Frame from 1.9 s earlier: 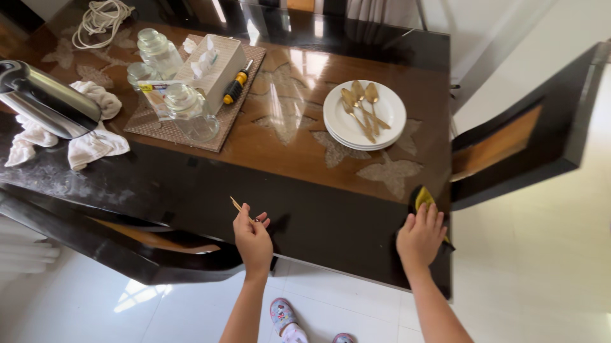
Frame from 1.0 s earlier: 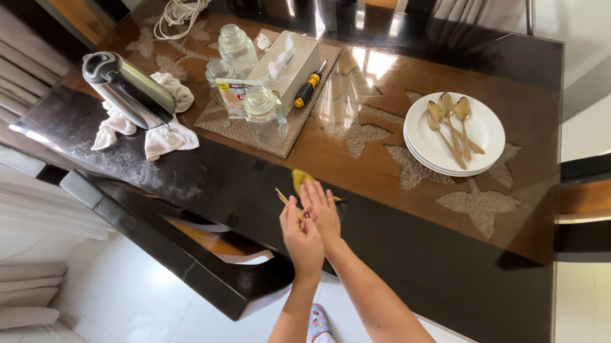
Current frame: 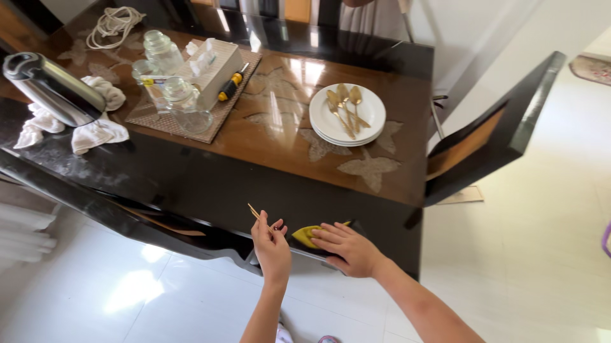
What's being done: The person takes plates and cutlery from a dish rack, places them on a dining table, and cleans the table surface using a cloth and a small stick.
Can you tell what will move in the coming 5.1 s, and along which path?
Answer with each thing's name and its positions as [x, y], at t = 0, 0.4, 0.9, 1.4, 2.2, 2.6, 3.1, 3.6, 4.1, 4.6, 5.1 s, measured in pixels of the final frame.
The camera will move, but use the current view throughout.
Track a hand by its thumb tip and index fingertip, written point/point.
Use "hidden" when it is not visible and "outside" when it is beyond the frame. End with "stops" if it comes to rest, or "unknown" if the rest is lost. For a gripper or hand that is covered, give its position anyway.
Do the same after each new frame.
yellow and black cloth: [313, 236] [415, 214] [434, 194] [418, 158] [391, 126] [380, 142] [378, 197] [380, 233] [356, 247] [390, 260] [476, 256]
small thin wooden sticks: [256, 213] [305, 221] [323, 194] [344, 159] [359, 161] [356, 159] [360, 189] [352, 213] [319, 218] [330, 214] [452, 247]
left hand: [273, 226]/[265, 209] [322, 237]/[314, 219] [338, 210]/[330, 194] [343, 179]/[342, 155] [357, 185]/[361, 161] [362, 186]/[360, 162] [377, 213]/[368, 192] [370, 236]/[359, 215] [338, 238]/[326, 217] [345, 237]/[335, 216] [451, 262]/[454, 261]
right hand: [328, 260]/[313, 238] [408, 233]/[411, 213] [412, 204]/[435, 195] [394, 161]/[419, 159] [384, 137]/[391, 126] [372, 155]/[374, 143] [386, 218]/[379, 201] [380, 269]/[372, 237] [363, 259]/[351, 250] [392, 259]/[382, 248] [480, 259]/[468, 245]

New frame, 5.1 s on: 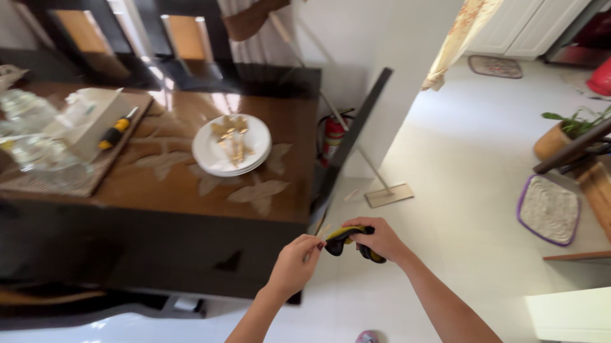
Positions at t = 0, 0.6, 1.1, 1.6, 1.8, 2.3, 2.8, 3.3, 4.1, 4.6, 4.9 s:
yellow and black cloth: [349, 237] [431, 230] [490, 222] [497, 193] [491, 184] [502, 168] [552, 123] [554, 104] [521, 55] [531, 50] [555, 39]
small thin wooden sticks: [318, 232] [410, 218] [452, 201] [471, 159] [466, 150] [463, 131] [515, 93] [511, 81] [478, 44] [486, 33] [514, 26]
left hand: [317, 246]/[322, 244] [410, 231]/[412, 227] [457, 210]/[457, 203] [472, 172]/[473, 167] [466, 161]/[468, 157] [463, 140]/[465, 137] [513, 101]/[515, 100] [502, 92]/[517, 81] [475, 47]/[479, 43] [483, 37]/[487, 32] [513, 28]/[516, 24]
right hand: [353, 238]/[342, 228] [434, 230]/[423, 221] [496, 222]/[486, 211] [501, 194]/[492, 184] [496, 184]/[489, 174] [507, 168]/[502, 159] [556, 124]/[551, 116] [557, 104]/[554, 99] [523, 55]/[522, 50] [532, 50]/[531, 45] [556, 39]/[555, 35]

